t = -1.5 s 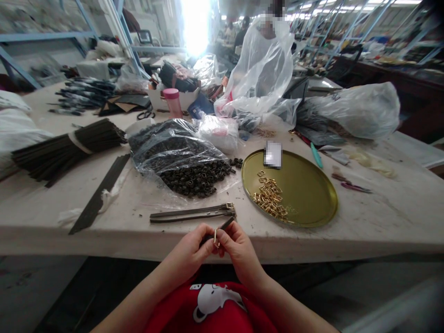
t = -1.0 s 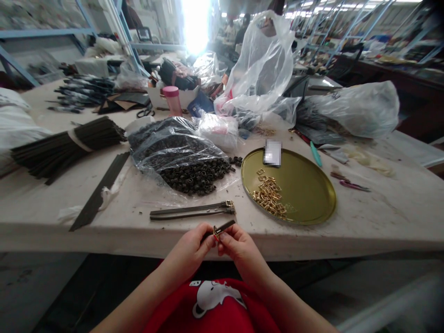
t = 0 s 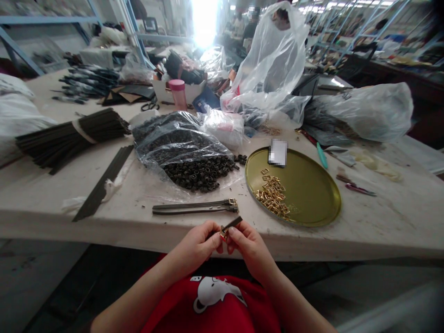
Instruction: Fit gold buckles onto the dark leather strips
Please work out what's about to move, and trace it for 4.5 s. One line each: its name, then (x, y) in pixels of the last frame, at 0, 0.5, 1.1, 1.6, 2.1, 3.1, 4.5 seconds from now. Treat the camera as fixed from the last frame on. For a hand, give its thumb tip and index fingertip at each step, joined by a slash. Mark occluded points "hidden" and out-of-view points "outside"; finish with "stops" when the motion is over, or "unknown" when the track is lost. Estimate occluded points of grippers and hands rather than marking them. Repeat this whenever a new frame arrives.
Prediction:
dark leather strip: (225, 228) (225, 230) (225, 229) (225, 226) (225, 226) (217, 237) (216, 237)
left hand: (223, 234)/(224, 245) (225, 236)/(223, 247) (225, 235)/(226, 244) (226, 232)/(226, 233) (224, 232)/(226, 235) (219, 236)/(214, 244) (221, 241)/(224, 243)
right hand: (229, 229)/(227, 235) (227, 232)/(232, 237) (228, 226)/(231, 232) (225, 228)/(225, 227) (226, 226)/(225, 226) (225, 243)/(222, 241) (224, 236)/(229, 237)

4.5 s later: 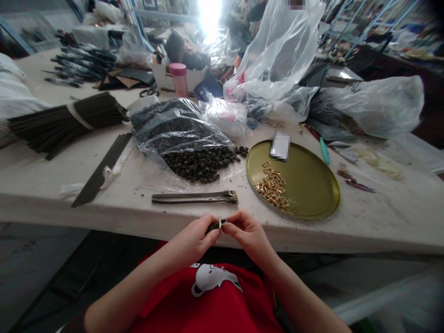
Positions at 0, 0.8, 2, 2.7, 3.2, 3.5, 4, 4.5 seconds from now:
dark leather strip: (215, 226) (219, 224) (212, 206) (217, 202) (215, 211) (214, 214) (212, 207) (214, 219)
gold buckle: (220, 224) (221, 222) hidden hidden hidden hidden (215, 206) (216, 219)
small dark keeper loop: hidden hidden (224, 178) (220, 199) (218, 210) (217, 213) (216, 218) (216, 222)
left hand: (220, 230)/(222, 232) (223, 225)/(220, 237) (212, 207)/(216, 210) (219, 202)/(220, 208) (214, 212)/(218, 215) (214, 215)/(219, 219) (215, 210)/(218, 201) (217, 221)/(222, 203)
right hand: (223, 226)/(228, 226) (226, 231)/(218, 226) (222, 177)/(219, 180) (222, 199)/(223, 201) (223, 211)/(222, 215) (220, 213)/(219, 215) (219, 209)/(216, 209) (219, 216)/(211, 212)

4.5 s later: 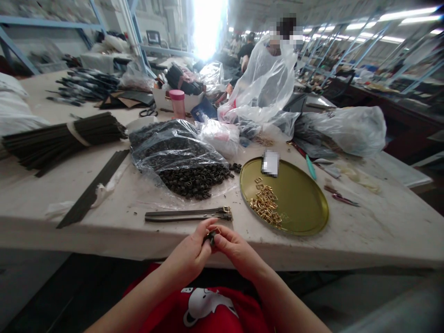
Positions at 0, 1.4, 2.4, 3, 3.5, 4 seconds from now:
dark leather strip: (210, 238) (207, 252) (205, 260) (206, 258) (210, 263) (215, 252)
gold buckle: (212, 238) hidden hidden hidden hidden (230, 246)
small dark keeper loop: (212, 241) hidden (210, 255) hidden hidden (219, 251)
left hand: (212, 240)/(217, 221) (207, 253)/(208, 259) (201, 265)/(207, 260) (205, 264)/(209, 259) (206, 267)/(210, 269) (215, 254)/(213, 256)
right hand: (215, 235)/(206, 230) (213, 249)/(212, 253) (215, 249)/(207, 260) unknown

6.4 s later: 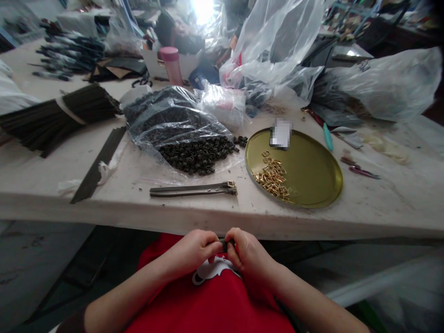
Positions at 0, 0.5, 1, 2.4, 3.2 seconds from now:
dark leather strip: (223, 244) (225, 239) (224, 235) (221, 238) (193, 186)
gold buckle: (235, 235) (236, 237) hidden (228, 239) (228, 184)
small dark keeper loop: (226, 238) (227, 239) (226, 235) (224, 238) (220, 185)
left hand: (219, 245)/(214, 261) (222, 237)/(218, 253) (222, 237)/(217, 251) (221, 240)/(215, 254) (205, 188)/(208, 187)
right hand: (231, 244)/(226, 244) (230, 241)/(222, 228) (229, 237)/(221, 225) (230, 238)/(223, 235) (234, 190)/(232, 185)

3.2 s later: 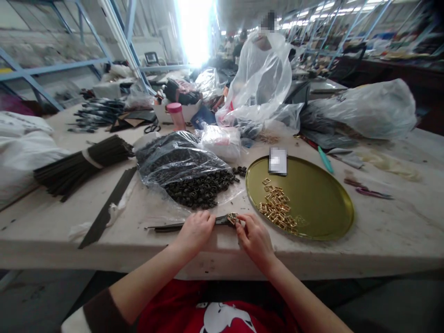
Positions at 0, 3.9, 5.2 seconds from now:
dark leather strip: hidden (115, 209) (203, 278)
left hand: (211, 224)/(213, 223) (116, 203)/(113, 204) (225, 246)/(227, 239)
right hand: (240, 226)/(237, 219) (228, 238)/(222, 232) (232, 217)/(226, 216)

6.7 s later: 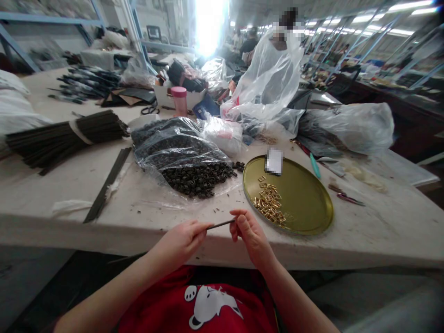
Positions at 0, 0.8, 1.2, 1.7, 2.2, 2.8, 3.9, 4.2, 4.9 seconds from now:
dark leather strip: (205, 228) (195, 263) (193, 267) (187, 273) (188, 246) (184, 253) (205, 235) (210, 233) (212, 236)
small dark keeper loop: hidden hidden hidden hidden hidden (219, 198) (221, 235) (219, 236) (225, 229)
left hand: (208, 232)/(217, 228) (221, 237)/(215, 236) (220, 242)/(216, 238) (212, 246)/(213, 242) (207, 224)/(205, 229) (204, 222)/(205, 219) (218, 236)/(217, 241) (216, 237)/(214, 245) (216, 239)/(216, 251)
right hand: (239, 215)/(231, 216) (224, 225)/(221, 223) (220, 238)/(217, 239) (230, 221)/(229, 234) (218, 201)/(215, 202) (221, 198)/(222, 203) (221, 238)/(222, 242) (219, 238)/(221, 245) (227, 228)/(227, 235)

